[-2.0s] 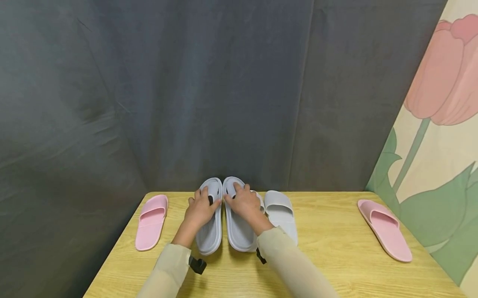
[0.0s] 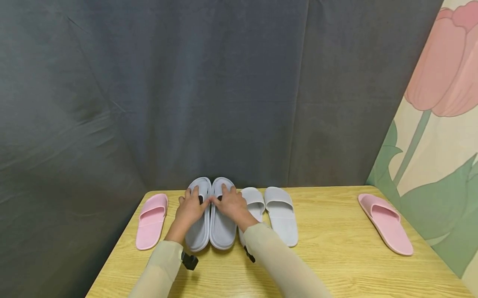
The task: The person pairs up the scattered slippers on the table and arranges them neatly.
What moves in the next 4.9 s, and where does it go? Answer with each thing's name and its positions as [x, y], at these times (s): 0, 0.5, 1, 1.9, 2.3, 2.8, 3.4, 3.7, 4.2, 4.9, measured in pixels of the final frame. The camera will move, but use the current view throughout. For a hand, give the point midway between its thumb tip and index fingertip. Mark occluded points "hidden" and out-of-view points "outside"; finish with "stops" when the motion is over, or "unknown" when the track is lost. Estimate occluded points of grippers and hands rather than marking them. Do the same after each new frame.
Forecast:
left hand: [208, 192] [207, 195] [207, 197] [206, 196] [207, 196] [206, 193] [206, 194] [203, 195] [197, 197] [187, 199]
right hand: [222, 191] [221, 193] [219, 197] [220, 200] [223, 198] [226, 197] [235, 193] [237, 194] [247, 193] [261, 191]

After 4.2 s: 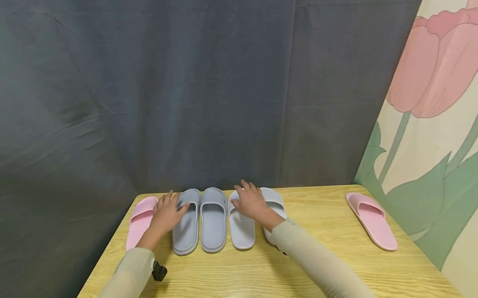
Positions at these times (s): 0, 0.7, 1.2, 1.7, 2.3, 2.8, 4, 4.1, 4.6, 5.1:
left hand: [189, 199] [179, 201] [174, 200] [172, 201] [167, 205] [158, 210] stops
right hand: [239, 193] [252, 192] [263, 190] [270, 190] [280, 190] [290, 191] [324, 195] [327, 196] [342, 195] [351, 197]

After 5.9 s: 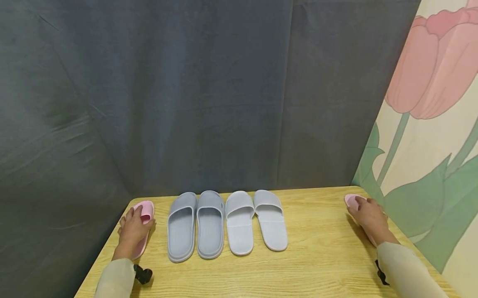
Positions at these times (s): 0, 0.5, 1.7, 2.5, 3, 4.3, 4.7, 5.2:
pink slipper: [137, 230] [138, 230] [138, 231] [137, 231] [138, 229] [143, 225] [145, 224] [150, 223]
pink slipper: [370, 222] [371, 222] [371, 222] [373, 222] [372, 220] [364, 215] [362, 216] [359, 216]
left hand: [152, 215] [153, 214] [153, 215] [150, 213] [151, 210] [155, 204] [157, 203] [161, 202]
right hand: [357, 202] [360, 201] [360, 201] [361, 198] [361, 195] [354, 190] [353, 191] [350, 192]

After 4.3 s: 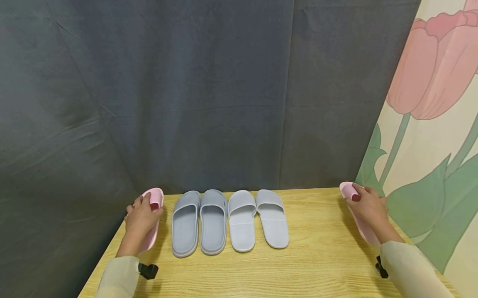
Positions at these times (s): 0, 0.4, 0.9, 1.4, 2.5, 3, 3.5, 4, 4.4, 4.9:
pink slipper: [148, 220] [150, 219] [155, 219] [162, 218] [174, 218] [181, 218] [185, 217] [190, 216] [196, 215] [202, 214]
pink slipper: [364, 214] [363, 214] [359, 215] [354, 214] [346, 214] [343, 215] [340, 215] [337, 214] [335, 214] [333, 214]
left hand: [160, 201] [162, 200] [166, 199] [174, 196] [185, 196] [192, 196] [196, 195] [202, 194] [207, 193] [214, 193]
right hand: [355, 190] [354, 191] [351, 192] [346, 191] [340, 192] [338, 193] [335, 193] [333, 192] stops

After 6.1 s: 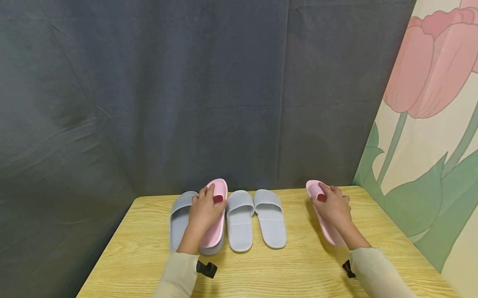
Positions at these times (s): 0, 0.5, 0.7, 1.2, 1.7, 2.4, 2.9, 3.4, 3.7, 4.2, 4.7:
pink slipper: [213, 214] [222, 213] [225, 213] [232, 213] [239, 213] [248, 213] [253, 213] [259, 213] [264, 213] [274, 213] [280, 212]
left hand: [225, 192] [234, 192] [237, 193] [244, 193] [250, 192] [261, 192] [265, 192] [271, 194] [277, 194] [287, 194] [293, 192]

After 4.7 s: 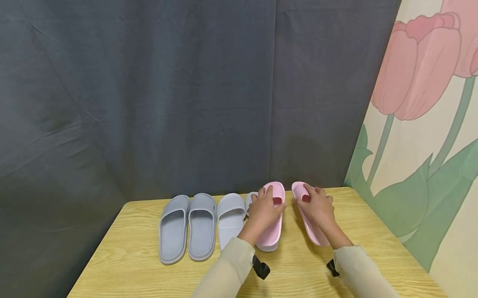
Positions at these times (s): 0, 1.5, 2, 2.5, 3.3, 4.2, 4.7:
pink slipper: [271, 214] [280, 214] [282, 215] [284, 214] [288, 214] [292, 217] [293, 219]
pink slipper: [311, 214] [314, 214] [315, 214] [315, 214] [318, 214] [321, 216] [323, 218]
left hand: [283, 194] [292, 195] [294, 196] [296, 195] [298, 196] [301, 199] [301, 201]
right hand: [308, 192] [310, 192] [311, 192] [311, 192] [313, 193] [316, 195] [318, 197]

